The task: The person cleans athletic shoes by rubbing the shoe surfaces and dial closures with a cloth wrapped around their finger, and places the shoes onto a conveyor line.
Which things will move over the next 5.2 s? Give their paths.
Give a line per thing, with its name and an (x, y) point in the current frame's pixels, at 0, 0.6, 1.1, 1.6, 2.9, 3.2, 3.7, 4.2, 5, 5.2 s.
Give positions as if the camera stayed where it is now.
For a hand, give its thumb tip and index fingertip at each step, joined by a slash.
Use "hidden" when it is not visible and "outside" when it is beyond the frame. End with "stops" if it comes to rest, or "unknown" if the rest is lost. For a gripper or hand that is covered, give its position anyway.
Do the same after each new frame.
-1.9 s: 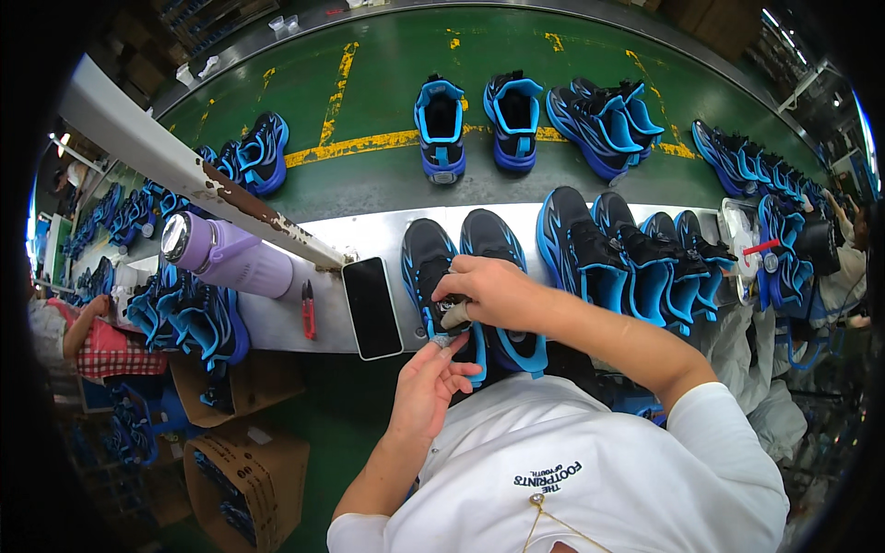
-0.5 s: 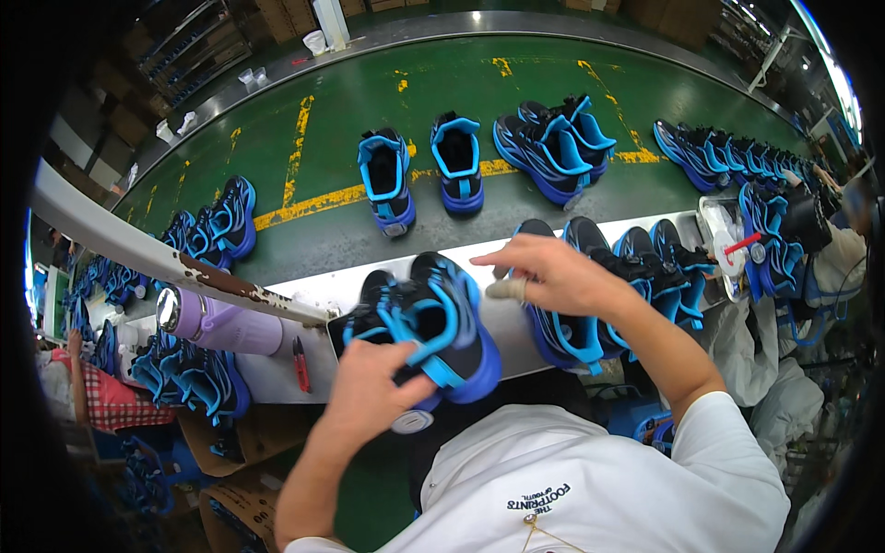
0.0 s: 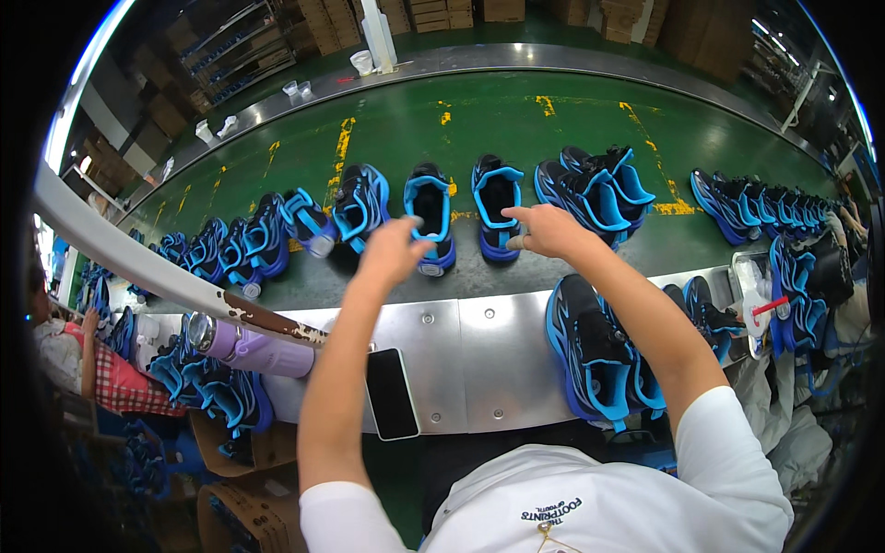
black and blue athletic shoe: (430, 217) (471, 364) (477, 371) (478, 377) (490, 378) (495, 378) (504, 369) stops
black and blue athletic shoe: (498, 207) (534, 353) (536, 359) (538, 358) (554, 356) (560, 356) (565, 351) (569, 345) stops
left hand: (421, 235)/(410, 221) (491, 453)/(485, 429) (479, 381)/(491, 362) (489, 409)/(499, 393) (508, 402)/(499, 386) (511, 398)/(504, 384) (577, 410)/(575, 397) (583, 380)/(589, 376) (591, 374)/(595, 373) (594, 374)/(598, 372)
right hand: (512, 246)/(510, 217) (551, 435)/(546, 416) (540, 348)/(523, 320) (550, 394)/(529, 362) (567, 370)/(555, 348) (570, 367)/(565, 346) (571, 369)/(560, 345) (581, 366)/(571, 349) (585, 361)/(578, 346) (589, 359)/(578, 346)

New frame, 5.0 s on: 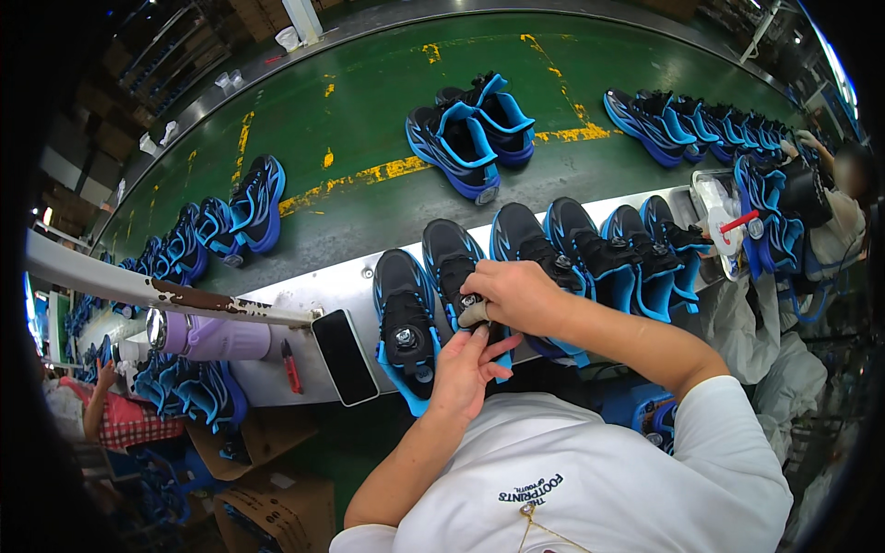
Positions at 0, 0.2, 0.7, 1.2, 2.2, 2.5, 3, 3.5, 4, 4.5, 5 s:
black and blue athletic shoe: (407, 325) (407, 325) (407, 325) (407, 325) (445, 319) (450, 319) (455, 318) (460, 315) (468, 312) (478, 303) (332, 191)
black and blue athletic shoe: (462, 290) (464, 289) (471, 288) (477, 287) (511, 292) (511, 292) (511, 292) (511, 292) (511, 292) (526, 286) (387, 169)
left hand: (484, 324)/(495, 322) (487, 324)/(498, 320) (489, 329)/(498, 326) (500, 328)/(509, 324) (459, 338)/(450, 304) (467, 339)/(453, 312) (474, 336)/(468, 306) (483, 332)/(465, 305) (465, 365)/(474, 360) (555, 373)/(545, 339) (393, 193)/(380, 176)
right hand: (476, 310)/(467, 294) (478, 308)/(464, 294) (486, 316)/(469, 303) (491, 313)/(474, 297) (429, 281)/(420, 256) (428, 284)/(418, 257) (436, 274)/(422, 254) (442, 270)/(428, 253) (483, 321)/(465, 307) (517, 243)/(504, 228) (542, 177)/(535, 163)

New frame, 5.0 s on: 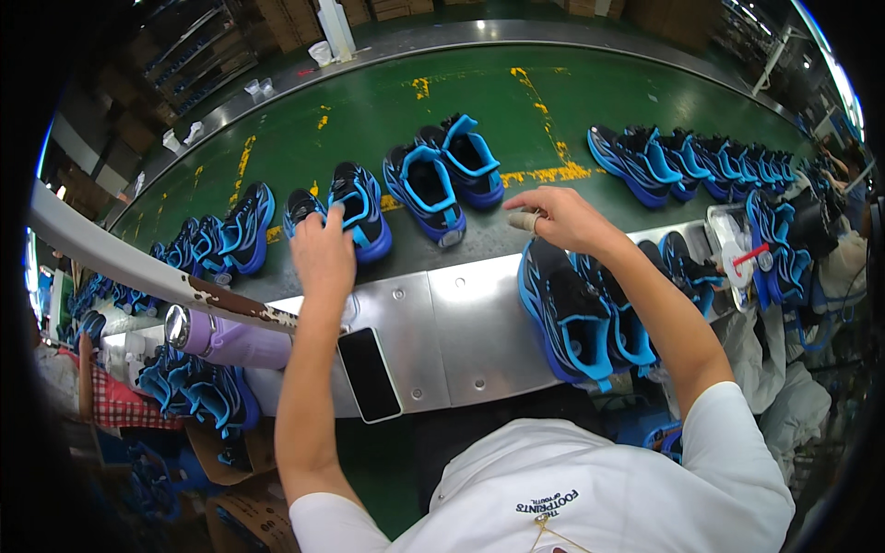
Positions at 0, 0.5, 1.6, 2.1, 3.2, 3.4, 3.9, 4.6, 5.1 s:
black and blue athletic shoe: (307, 232) (286, 236) stops
black and blue athletic shoe: (359, 212) (339, 200) stops
black and blue athletic shoe: (425, 192) (432, 219) (455, 350) (454, 352) (471, 352) (467, 353) stops
black and blue athletic shoe: (469, 163) (478, 191) (516, 327) (524, 331) (549, 330) (551, 327) (555, 326) (551, 310) (553, 301)
left hand: (365, 235)/(353, 218) (455, 248)/(445, 238) (456, 368)/(470, 346) (484, 394)/(487, 375) (506, 373)/(497, 359) (504, 375)/(492, 355) (504, 373)/(493, 365) (564, 348)/(571, 342) (559, 345)/(572, 338)
right hand: (512, 223)/(510, 207) (485, 216)/(485, 206) (521, 340)/(495, 322) (529, 368)/(506, 337) (556, 338)/(543, 321) (553, 338)/(552, 324) (556, 340)/(545, 323) (563, 339)/(528, 317) (565, 340)/(524, 337)

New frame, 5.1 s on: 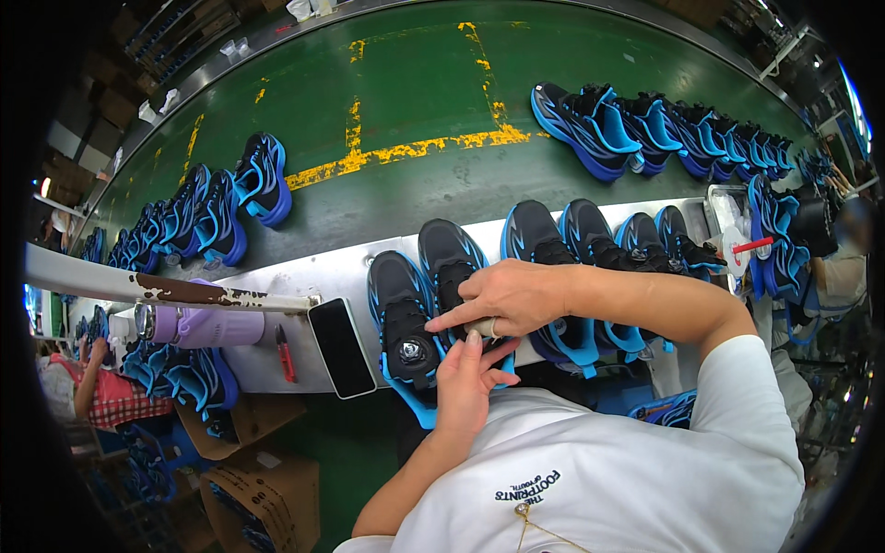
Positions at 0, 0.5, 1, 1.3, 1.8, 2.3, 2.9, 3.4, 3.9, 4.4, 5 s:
black and blue athletic shoe: (459, 290) (484, 291) (488, 288) (489, 284) (497, 282) (505, 280) (527, 291) (522, 288) (528, 287) (551, 285) (551, 282)
left hand: (477, 333)/(497, 324) (497, 337)/(499, 337) (499, 328)/(511, 328) (506, 328)/(519, 324) (513, 327)/(524, 322) (520, 326)/(533, 320) (526, 348)/(530, 345) (537, 305)/(498, 301) (546, 317)/(529, 294) (541, 348)/(544, 330) (573, 343)/(568, 310)
right hand: (482, 329)/(434, 324) (477, 268)/(451, 252) (490, 319)/(448, 305) (495, 319)/(455, 307) (507, 315)/(461, 305) (520, 312)/(465, 294) (543, 315)/(539, 259) (517, 325)/(524, 261) (529, 327)/(535, 263) (554, 319)/(550, 274) (564, 298)/(550, 279)

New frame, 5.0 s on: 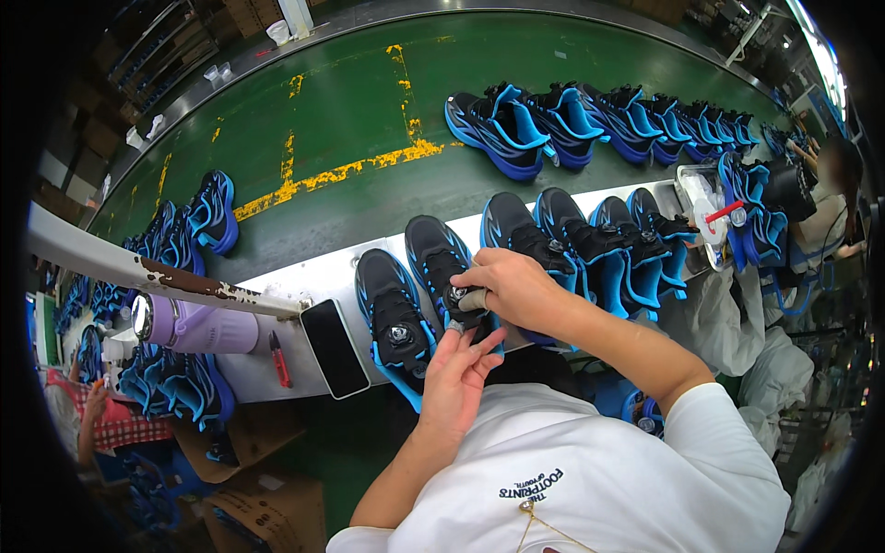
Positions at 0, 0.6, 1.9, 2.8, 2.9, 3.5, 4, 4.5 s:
black and blue athletic shoe: (394, 325) (394, 325) (431, 320) (443, 312) (444, 312) (459, 310) (478, 304) (445, 214)
black and blue athletic shoe: (448, 283) (456, 280) (499, 275) (499, 275) (499, 275) (499, 275) (524, 270) (449, 166)
left hand: (478, 343)/(479, 309) (487, 332)/(491, 305) (455, 340)/(445, 316) (465, 354)/(474, 340) (466, 354)/(475, 339) (475, 350)/(487, 336) (552, 373)/(535, 343) (431, 183)/(413, 177)
right hand: (473, 298)/(458, 281) (473, 301)/(467, 280) (405, 283)/(386, 249) (468, 333)/(452, 320) (469, 337)/(452, 324) (475, 335)/(461, 320) (520, 293)/(508, 273) (591, 166)/(585, 157)

